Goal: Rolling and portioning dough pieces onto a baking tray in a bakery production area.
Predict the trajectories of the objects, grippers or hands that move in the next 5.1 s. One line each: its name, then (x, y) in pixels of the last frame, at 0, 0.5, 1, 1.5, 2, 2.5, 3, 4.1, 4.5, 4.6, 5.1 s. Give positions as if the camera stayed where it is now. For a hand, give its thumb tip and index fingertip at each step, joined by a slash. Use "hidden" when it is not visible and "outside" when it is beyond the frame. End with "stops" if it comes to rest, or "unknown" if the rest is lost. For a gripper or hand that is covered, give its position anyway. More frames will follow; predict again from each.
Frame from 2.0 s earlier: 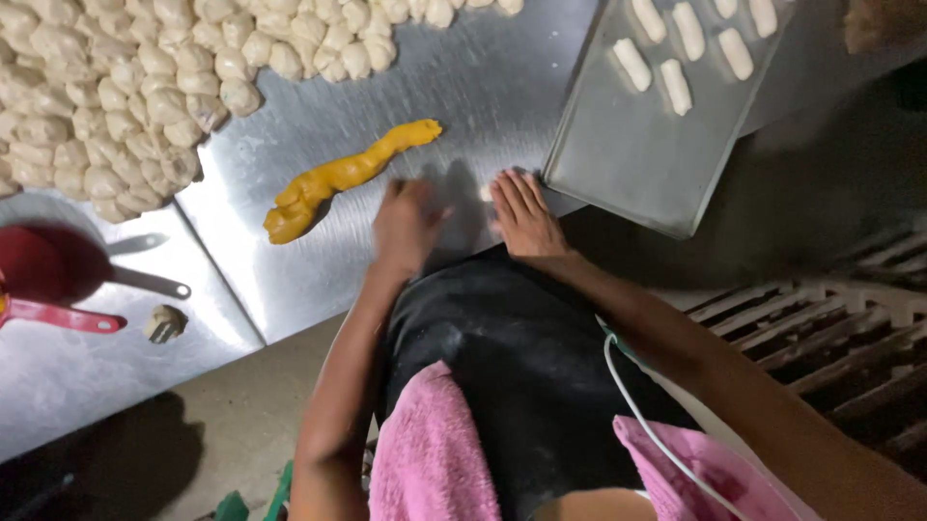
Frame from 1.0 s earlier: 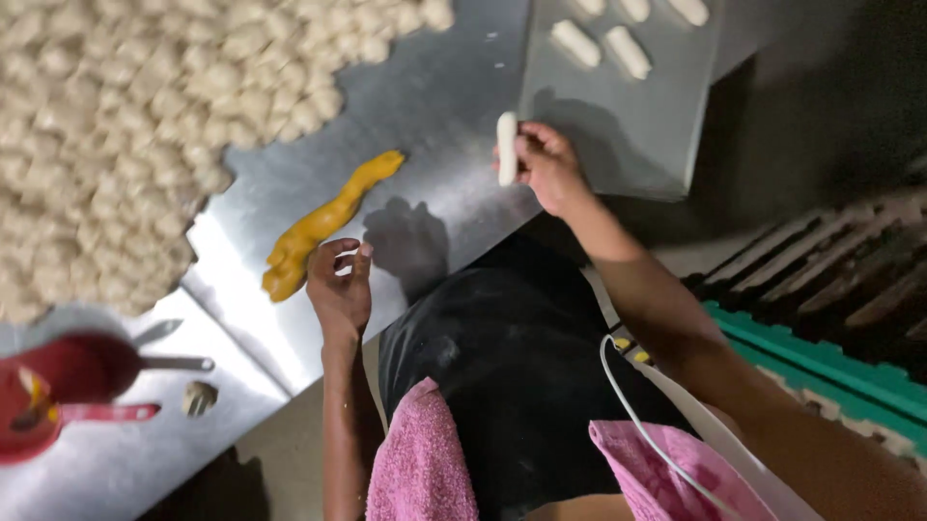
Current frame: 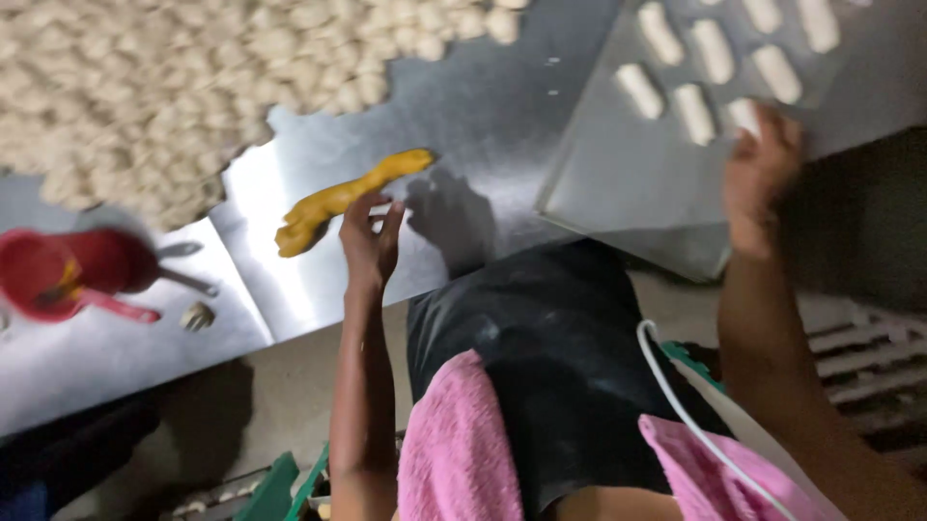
white dough piece: hidden (298, 94) (299, 242) (324, 250) (477, 156) (497, 165) (497, 163) (484, 170) (475, 167) (476, 163) (476, 155)
small piece of yellow filling: hidden hidden hidden (446, 146) (488, 161) (499, 167) (498, 166) hidden hidden hidden hidden
left hand: (398, 203)/(387, 198) (308, 107)/(297, 88) (315, 239)/(291, 232) (318, 250)/(313, 237) (484, 170)/(485, 147) (482, 163)/(479, 156) (494, 171)/(479, 164) (451, 188)/(452, 176) (468, 158)/(465, 148) (472, 160)/(467, 151) (477, 166)/(463, 148)
right hand: (743, 139)/(752, 108) (615, 162)/(626, 134) (425, 169)/(418, 146) (444, 149)/(443, 143) (503, 169)/(498, 150) (518, 168)/(513, 156) (508, 166)/(506, 156) (440, 140)/(436, 89) (483, 158)/(479, 150) (490, 154)/(488, 145) (495, 155)/(485, 142)

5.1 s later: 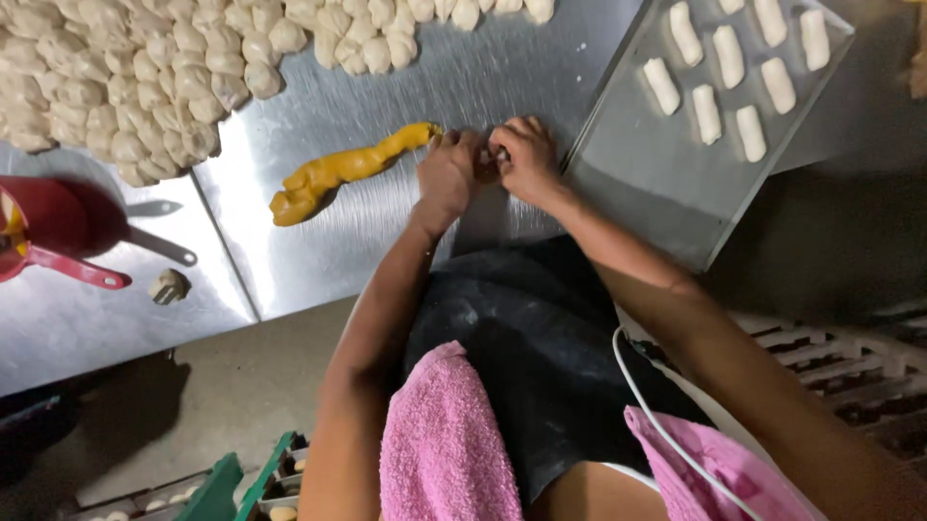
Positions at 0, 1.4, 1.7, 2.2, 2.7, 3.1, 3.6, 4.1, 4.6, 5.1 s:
white dough piece: (488, 159) (494, 172) (502, 168) (517, 160) (622, 158) (633, 130) (640, 122) stops
white dough piece: hidden hidden hidden hidden hidden hidden (341, 101) (497, 113) (305, 256) (345, 233)
left hand: (489, 170)/(477, 151) (487, 184)/(481, 163) (430, 226)/(417, 220) (430, 227)/(416, 224) (449, 202)/(435, 201) (449, 206)/(435, 204) (355, 103)/(350, 93) (485, 115)/(479, 96) (310, 250)/(303, 238) (340, 228)/(336, 219)
right hand: (504, 162)/(497, 148) (512, 199)/(498, 169) (486, 211)/(509, 151) (507, 172)/(524, 127) (610, 162)/(595, 146) (610, 150)/(624, 131) (626, 170)/(644, 149) (556, 179)/(565, 160) (409, 151)/(407, 132) (459, 139)/(458, 121)

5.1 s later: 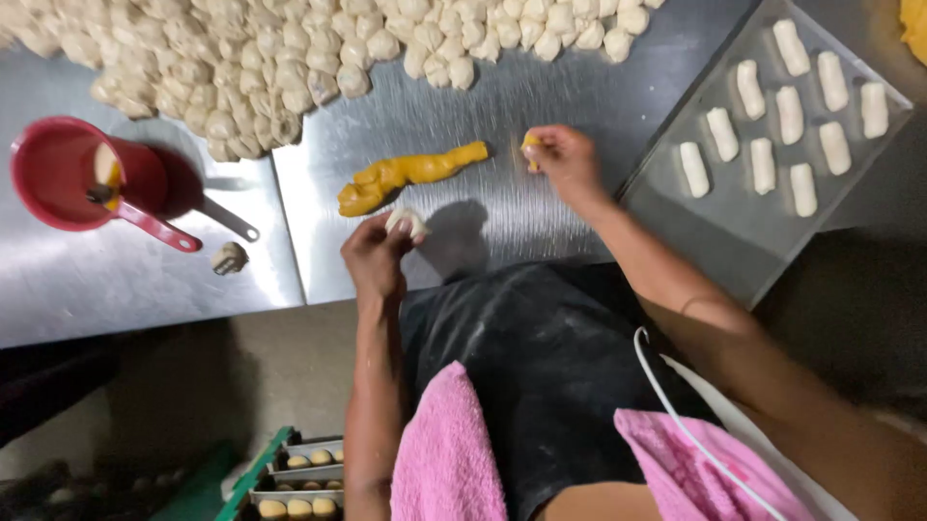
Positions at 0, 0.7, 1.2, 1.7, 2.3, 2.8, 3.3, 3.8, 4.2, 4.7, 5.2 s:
white dough piece: (407, 224) (542, 182) (546, 166) (558, 203) (549, 185) (552, 186) (555, 183) (560, 184) (562, 186) (574, 201) (559, 168)
small piece of yellow filling: (532, 149) (540, 181) (544, 167) hidden hidden hidden hidden hidden hidden hidden hidden
left hand: (404, 219)/(401, 211) (545, 182)/(544, 175) (541, 190)/(546, 179) (517, 207)/(519, 192) (547, 180)/(549, 170) (552, 196)/(544, 175) (553, 192)/(549, 172) (553, 192)/(544, 169) (551, 196)/(545, 175) (501, 230)/(488, 214) (469, 231)/(454, 222)
right hand: (526, 151)/(526, 134) (546, 188)/(546, 175) (553, 181)/(551, 174) (527, 149)/(544, 102) (559, 183)/(560, 173) (562, 190)/(561, 173) (564, 191)/(564, 178) (567, 192)/(565, 173) (564, 193)/(557, 175) (551, 234)/(583, 182) (541, 177)/(577, 124)

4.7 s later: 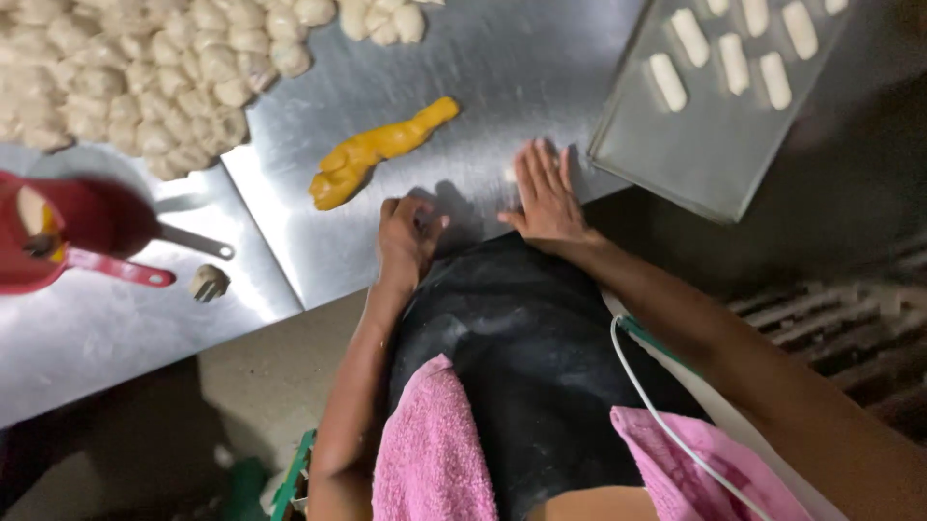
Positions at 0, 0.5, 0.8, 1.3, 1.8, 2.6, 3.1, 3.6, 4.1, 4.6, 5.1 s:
white dough piece: (514, 174) (490, 144) (514, 162) (585, 181) (593, 162) (608, 152) stops
white dough piece: hidden hidden hidden hidden hidden (434, 186) (333, 276) (374, 201) (491, 157) (472, 149) hidden
small piece of yellow filling: hidden hidden hidden hidden hidden hidden (380, 151) (460, 148) (494, 153) (470, 149) hidden
left hand: (445, 222)/(428, 208) (411, 231)/(394, 225) (439, 219)/(426, 209) (455, 217)/(443, 209) (415, 194)/(405, 188) (426, 191)/(416, 180) (323, 272)/(323, 259) (372, 197)/(371, 188) (493, 156)/(495, 145) (467, 152)/(462, 148) (456, 168)/(454, 148)
right hand: (500, 212)/(521, 151) (476, 155)/(500, 90) (521, 166)/(521, 146) (589, 180)/(584, 164) (593, 175)/(598, 150) (478, 163)/(474, 139) (389, 154)/(384, 145) (459, 147)/(457, 133) (504, 155)/(499, 136) (484, 149)/(484, 147) (449, 104)/(459, 57)

